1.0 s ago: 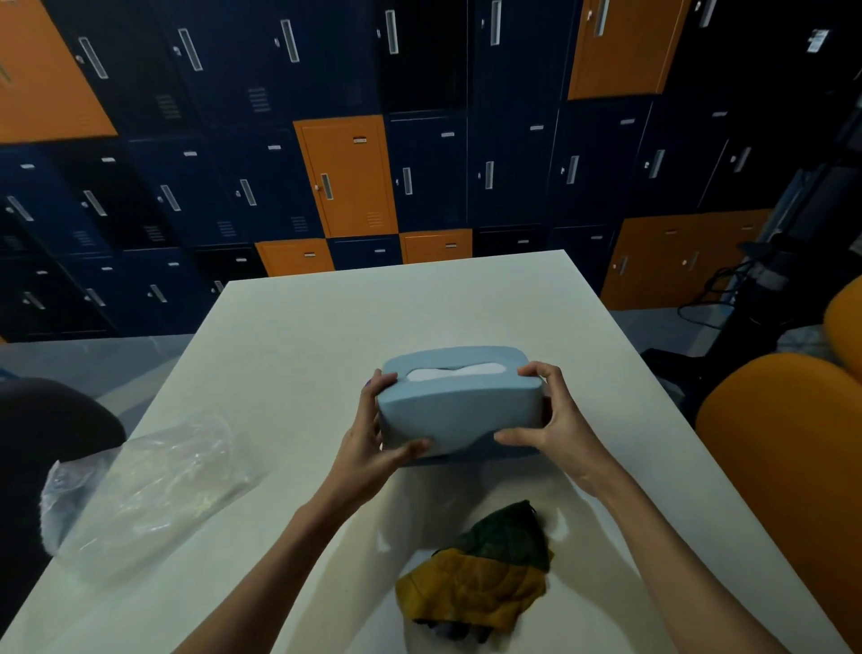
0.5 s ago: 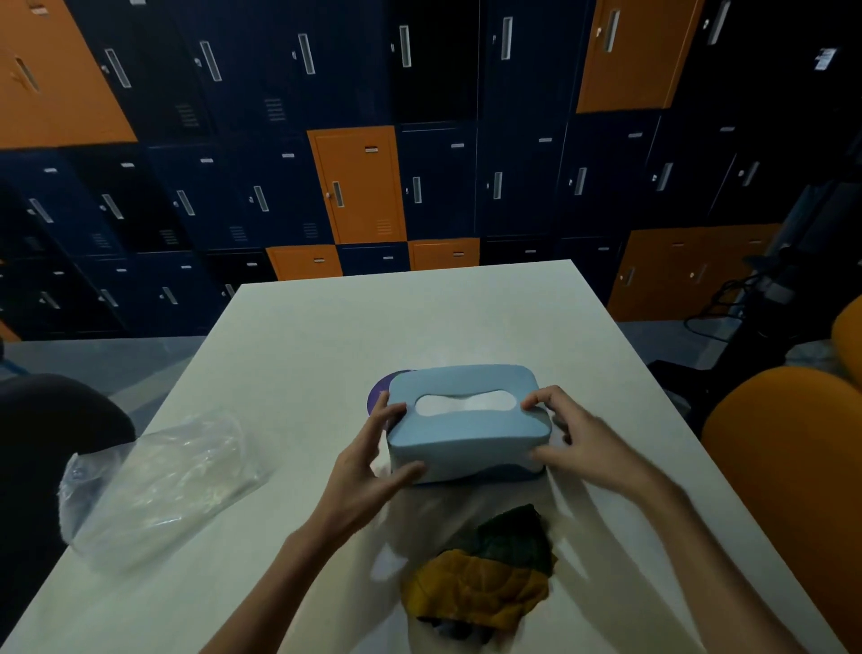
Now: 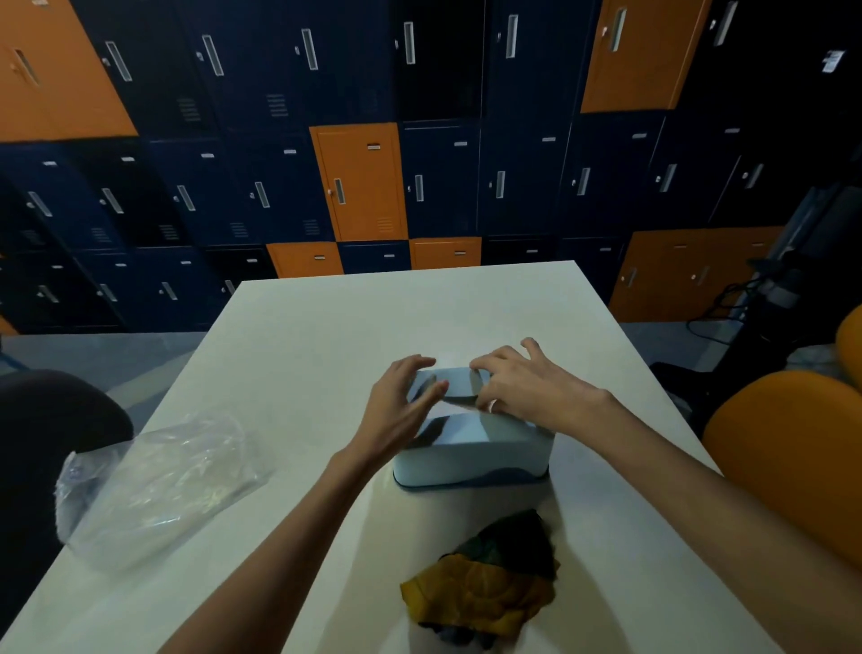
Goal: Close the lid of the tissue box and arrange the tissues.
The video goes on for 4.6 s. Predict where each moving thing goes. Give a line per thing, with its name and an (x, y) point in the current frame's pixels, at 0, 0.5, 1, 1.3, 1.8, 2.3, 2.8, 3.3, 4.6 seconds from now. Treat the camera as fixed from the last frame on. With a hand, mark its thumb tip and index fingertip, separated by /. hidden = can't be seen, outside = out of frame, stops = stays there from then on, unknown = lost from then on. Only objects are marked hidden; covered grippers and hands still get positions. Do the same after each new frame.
white tissue sheet: (461, 406) (461, 399) (469, 400) (457, 398) (451, 396) (469, 393) (471, 390) (481, 391) (496, 389)
left hand: (443, 381)/(435, 361) (443, 394)/(438, 370) (444, 386)/(438, 368) (424, 375)/(430, 367) (427, 378)/(431, 368) (467, 383)/(463, 370) (478, 389)/(469, 387) (493, 398)/(477, 377) (495, 395)/(484, 364)
right hand: (493, 406)/(479, 403) (476, 403)/(491, 403) (490, 390)/(496, 386) (481, 411)/(480, 413) (492, 416)/(489, 409) (488, 400)/(492, 395) (479, 391)/(497, 380) (484, 391)/(495, 390) (508, 378)/(505, 370)

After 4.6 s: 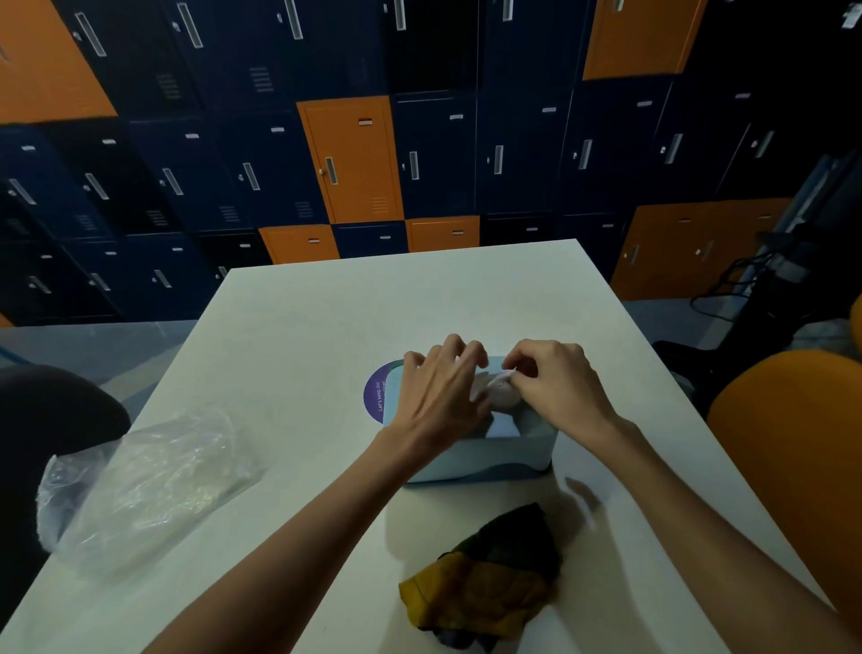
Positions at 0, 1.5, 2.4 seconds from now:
white tissue sheet: (494, 390) (483, 383) (453, 380)
left hand: (495, 387)/(483, 354) (502, 367)/(489, 360) (407, 358)/(408, 364)
right hand: (508, 369)/(505, 360) (514, 363)/(520, 378) (497, 367)/(480, 364)

